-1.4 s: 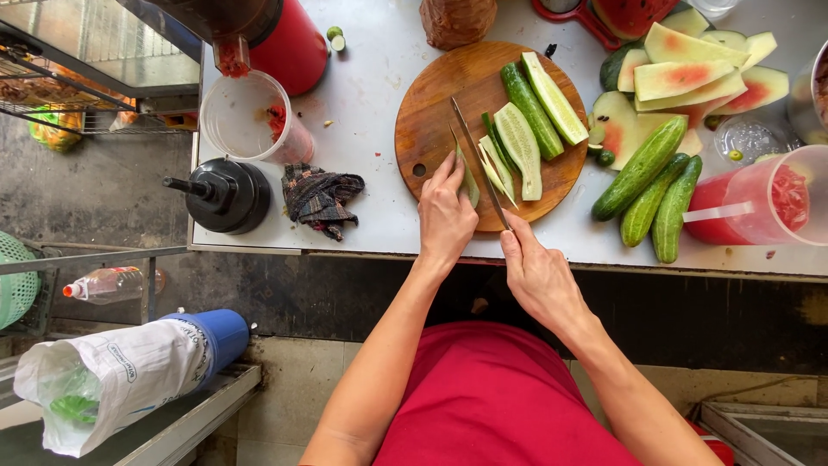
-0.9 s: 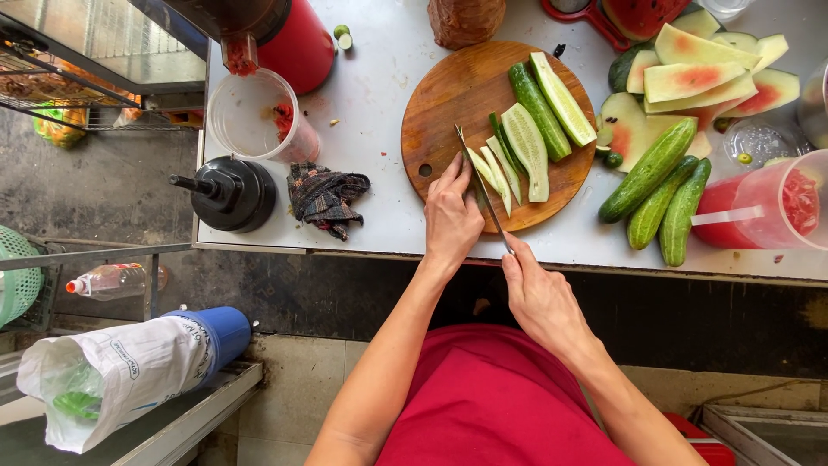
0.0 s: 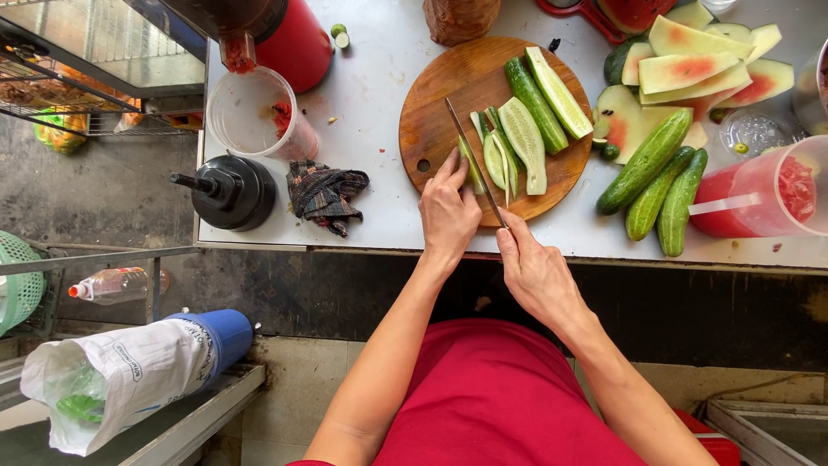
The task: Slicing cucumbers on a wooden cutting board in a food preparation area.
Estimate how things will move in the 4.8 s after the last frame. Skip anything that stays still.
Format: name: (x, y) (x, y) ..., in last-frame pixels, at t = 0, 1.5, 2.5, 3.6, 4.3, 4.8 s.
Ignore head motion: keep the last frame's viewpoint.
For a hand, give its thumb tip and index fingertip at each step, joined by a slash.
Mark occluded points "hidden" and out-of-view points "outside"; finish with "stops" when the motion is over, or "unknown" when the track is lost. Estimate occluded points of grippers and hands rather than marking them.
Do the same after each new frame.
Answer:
kitchen knife: (476, 163) (488, 165) (489, 183) (483, 185) (477, 184) (486, 173)
broad flat cucumber slab: (524, 142) (524, 142) (524, 142) (524, 142) (524, 142) (547, 160)
bunch of thin cucumber strips: (497, 157) (497, 157) (497, 157) (497, 157) (536, 159) (561, 160)
left hand: (465, 184)/(465, 155) (468, 181)/(462, 160) (469, 177)/(468, 157) (464, 178)/(463, 166) (542, 97)/(508, 93) (555, 145)/(512, 113)
right hand: (503, 234)/(503, 210) (505, 231)/(504, 207) (509, 244)/(510, 221) (507, 246)/(507, 222) (516, 234)/(513, 215) (520, 229)/(515, 212)

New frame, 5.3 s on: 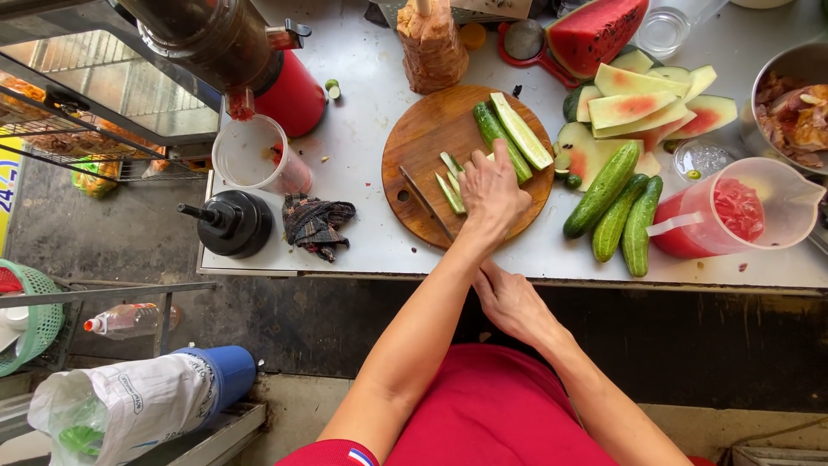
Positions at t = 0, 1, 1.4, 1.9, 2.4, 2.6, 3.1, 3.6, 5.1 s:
kitchen knife: (433, 212) (425, 223) (474, 196) (458, 199) (451, 198) (456, 206) (452, 190) (454, 207) (442, 199)
broad flat cucumber slab: (512, 203) (532, 214) (423, 193) (443, 211) (441, 197) (441, 197) (437, 195) stops
left hand: (512, 201)/(492, 148) (527, 224)/(525, 188) (449, 174)/(416, 143) (446, 214)/(440, 192) (443, 212)/(442, 183) (442, 215)/(442, 181) (439, 212)/(440, 186) (435, 215)/(439, 184) (434, 222)/(434, 189)
right hand: (479, 267)/(480, 261) (475, 285)/(480, 294) (496, 254)/(495, 240) (478, 258)/(482, 238) (476, 260)/(477, 238) (481, 268)/(483, 247) (476, 250)/(478, 229) (477, 267)/(476, 244) (466, 258)/(467, 236)

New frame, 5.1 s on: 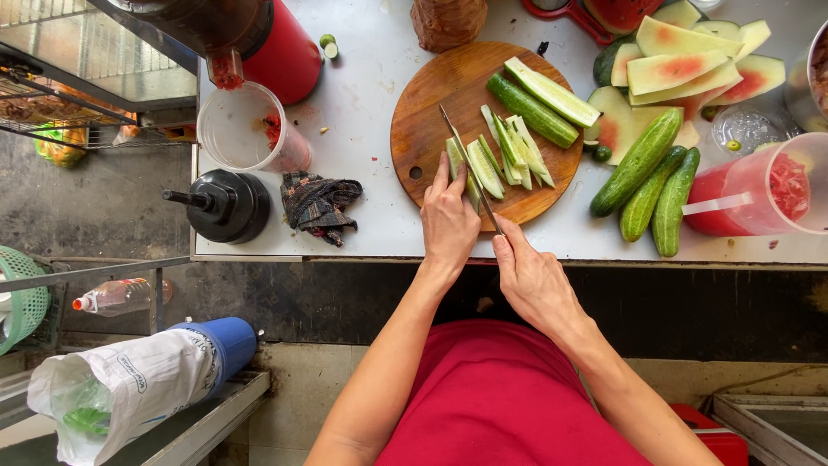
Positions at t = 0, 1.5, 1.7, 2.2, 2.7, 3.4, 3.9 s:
kitchen knife: (472, 173) (478, 172) (474, 171) (463, 174) (454, 159) (467, 179) (455, 172)
left hand: (460, 198)/(460, 162) (467, 193)/(466, 163) (458, 191)/(457, 163) (458, 191)/(455, 161) (458, 199)/(454, 161) (448, 190)/(442, 161) (450, 191)/(447, 158)
right hand: (498, 239)/(498, 213) (501, 232)/(500, 210) (500, 234)/(500, 211) (489, 238)/(489, 213) (482, 222)/(480, 200) (489, 240)/(490, 217) (483, 237)/(484, 212)

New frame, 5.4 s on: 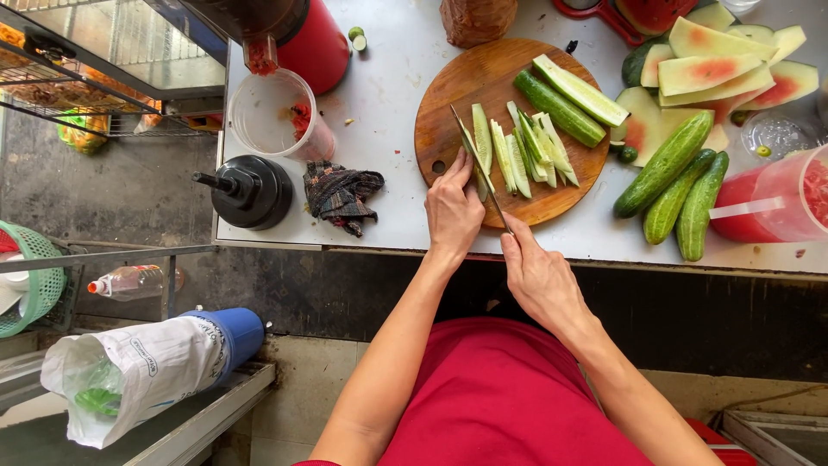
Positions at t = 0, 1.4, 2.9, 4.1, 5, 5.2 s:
kitchen knife: (481, 171) (479, 165) (511, 173) (493, 211) (519, 199) (514, 185)
long pale-fleshed cucumber half: (580, 89) (580, 89) (580, 89) (620, 93) (480, 214) (481, 210)
left hand: (468, 184)/(468, 152) (473, 186)/(469, 171) (469, 172)/(468, 162) (590, 127)/(624, 102) (498, 200)/(489, 174) (496, 199)/(488, 175)
right hand: (506, 236)/(505, 212) (502, 228)/(505, 205) (526, 235)/(525, 213) (528, 257)/(517, 237) (535, 255)/(541, 229) (532, 252)/(538, 226)

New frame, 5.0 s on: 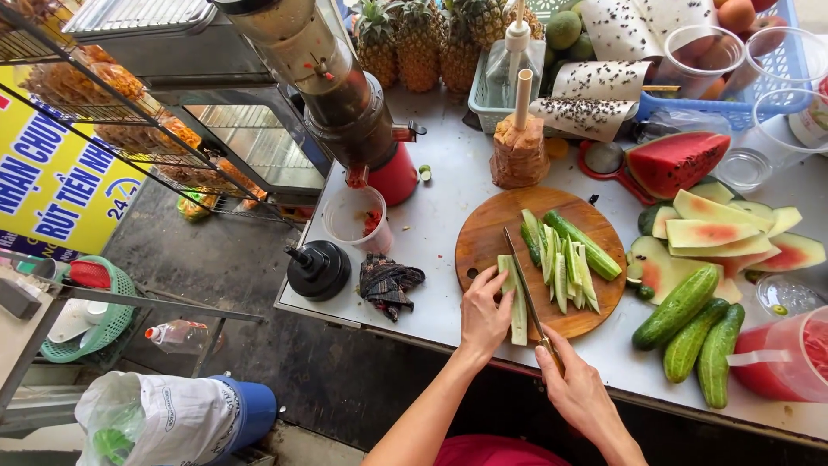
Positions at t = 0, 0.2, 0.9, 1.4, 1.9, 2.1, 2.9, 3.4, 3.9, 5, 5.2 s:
kitchen knife: (529, 294) (526, 281) (512, 264) (500, 270) (499, 275) (500, 285) (502, 280) (495, 281) (492, 272) stops
long pale-fleshed cucumber half: (514, 298) (513, 295) (508, 282) (501, 294) (496, 286) (494, 286) (493, 275) (494, 291) (489, 280) stops
left hand: (510, 292)/(504, 268) (509, 290)/(504, 269) (499, 278)/(503, 255) (490, 292)/(492, 266) (484, 286)/(489, 261) (482, 287)/(488, 262) (480, 284)/(487, 259) (481, 295)/(485, 269) (477, 284)/(480, 259) stops
right hand: (541, 347)/(546, 325) (538, 344)/(543, 321) (529, 328)/(531, 306) (518, 334)/(520, 311) (516, 340)/(519, 315) (515, 346)/(519, 322) (516, 345)/(519, 320) (510, 343)/(512, 320) (508, 333)/(511, 310) (504, 326)/(507, 304) (505, 328)/(508, 304)

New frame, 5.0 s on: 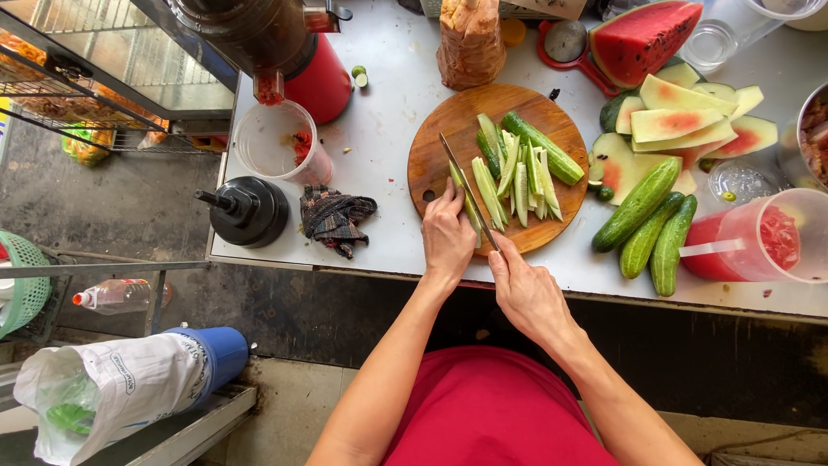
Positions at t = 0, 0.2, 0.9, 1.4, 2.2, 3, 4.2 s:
kitchen knife: (470, 193) (471, 195) (465, 188) (477, 211) (468, 188) stops

